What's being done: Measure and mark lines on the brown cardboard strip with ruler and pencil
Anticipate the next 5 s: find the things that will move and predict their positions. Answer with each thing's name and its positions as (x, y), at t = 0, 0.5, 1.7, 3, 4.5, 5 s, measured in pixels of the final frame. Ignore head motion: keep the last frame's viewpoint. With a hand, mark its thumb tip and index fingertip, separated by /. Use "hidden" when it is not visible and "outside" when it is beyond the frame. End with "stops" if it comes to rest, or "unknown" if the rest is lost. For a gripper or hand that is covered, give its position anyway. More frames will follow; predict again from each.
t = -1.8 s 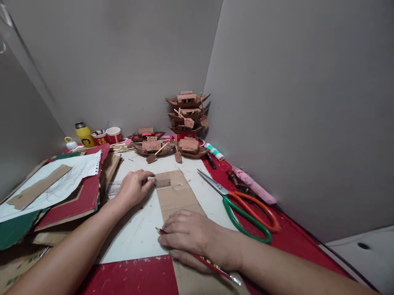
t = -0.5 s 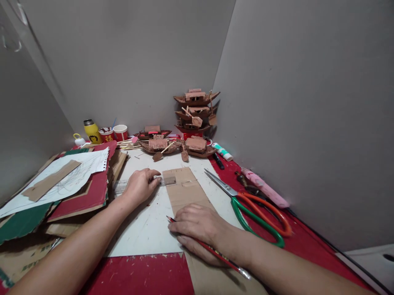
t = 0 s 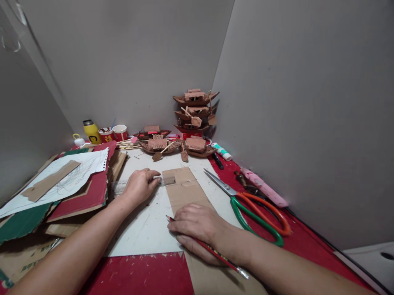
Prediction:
clear plastic ruler: (145, 183) (145, 182) hidden (146, 182) (144, 174) (149, 165)
red pencil: (206, 247) (207, 247) (209, 180) (196, 182) (209, 214) (202, 229)
brown cardboard strip: (198, 224) (198, 224) (198, 224) (198, 224) (204, 231) (197, 243)
right hand: (180, 238)/(168, 234) (180, 238)/(168, 234) (186, 176)/(182, 181) (181, 181)/(180, 185) (196, 207)/(194, 185) (196, 226)/(175, 206)

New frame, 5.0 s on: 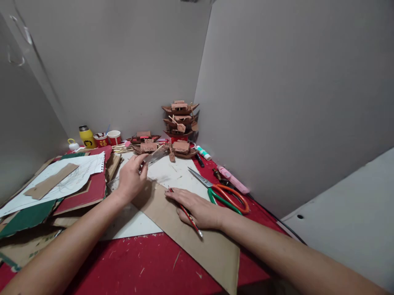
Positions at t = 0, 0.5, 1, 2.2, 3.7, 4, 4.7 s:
clear plastic ruler: (143, 166) (159, 195) (163, 243) stops
red pencil: (185, 212) (225, 198) (241, 240) (228, 205) (170, 185) (179, 198) (214, 247)
scissors with orange and green handles: (217, 190) (217, 190) (217, 190) (215, 189) (155, 176) (154, 175) (150, 172)
left hand: (146, 164)/(149, 157) (174, 189)/(180, 185) (171, 187)/(175, 181) (141, 204)/(138, 189) (139, 212)/(141, 196) (139, 210)/(139, 196) (141, 210)/(140, 200)
right hand: (181, 210)/(165, 196) (200, 183)/(192, 183) (210, 219)/(204, 210) (225, 200)/(217, 192) (166, 180)/(154, 174) unknown

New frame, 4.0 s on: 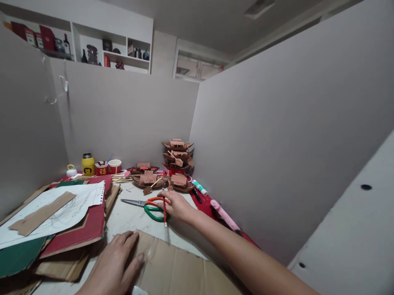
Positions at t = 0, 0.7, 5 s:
clear plastic ruler: (140, 292) (140, 292) (168, 263)
red pencil: (182, 239) outside (186, 265)
brown cardboard strip: (177, 272) (188, 286) (189, 257)
left hand: (139, 252)/(139, 234) (142, 252)/(139, 239) (143, 244)/(142, 261)

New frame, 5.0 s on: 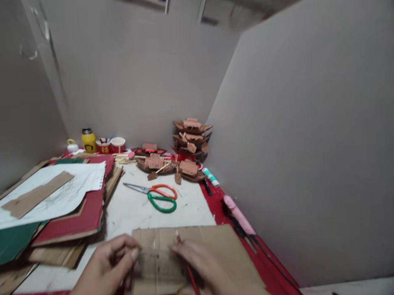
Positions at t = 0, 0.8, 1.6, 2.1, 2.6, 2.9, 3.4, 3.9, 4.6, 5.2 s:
clear plastic ruler: (169, 264) (183, 238) (168, 265) (168, 262) (169, 257) (169, 254) (169, 253) (170, 256) (168, 258) (167, 254)
red pencil: (189, 270) (201, 260) (192, 283) (194, 277) (195, 272) (194, 269) (195, 269) (199, 270) (195, 266) (191, 263)
brown cardboard strip: (194, 262) (194, 254) (194, 254) (194, 254) (196, 254) (196, 254) (197, 254) (193, 247) stops
left hand: (141, 249)/(140, 263) (119, 241)/(124, 233) outside/(152, 258) outside/(153, 253) outside/(152, 252) outside/(154, 250) outside/(154, 247) outside/(152, 260) outside/(149, 258) outside/(152, 256)
right hand: outside/(167, 249) (186, 246)/(180, 229) (182, 279)/(168, 262) (187, 272)/(178, 265) (187, 266)/(176, 259) (186, 261)/(174, 258) (186, 265)/(172, 253) (186, 261)/(182, 257) unknown

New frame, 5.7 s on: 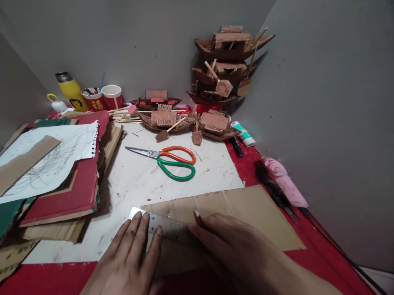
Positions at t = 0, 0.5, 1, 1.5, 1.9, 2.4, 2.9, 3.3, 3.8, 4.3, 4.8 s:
red pencil: (214, 249) (214, 249) (213, 248) (213, 247) (212, 248) (213, 248) (211, 234) (214, 241) stops
left hand: (159, 267)/(160, 231) (152, 266)/(161, 230) (151, 265)/(161, 229) (150, 263)/(162, 228) (148, 261)/(162, 227) (151, 265)/(162, 230) (157, 265)/(163, 230) (160, 277)/(162, 236) stops
right hand: (204, 241)/(185, 229) (207, 242)/(186, 228) (208, 241)/(183, 229) (210, 244)/(183, 227) (208, 244)/(184, 229) (210, 246)/(184, 227) (197, 219)/(183, 201) (201, 227)/(179, 209) (204, 229)/(180, 210) stops

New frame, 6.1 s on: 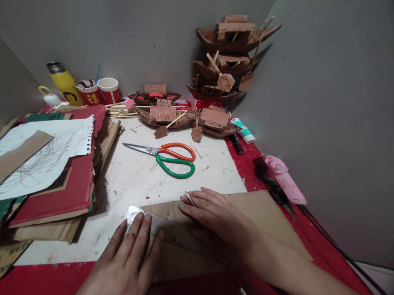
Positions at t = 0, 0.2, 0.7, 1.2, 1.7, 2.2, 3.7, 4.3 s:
left hand: (162, 277)/(162, 234) (165, 278)/(160, 236) (162, 279)/(161, 237) (161, 277)/(159, 235) (159, 275)/(158, 237) (158, 272)/(159, 234) (155, 271)/(159, 233) (154, 270)/(158, 232)

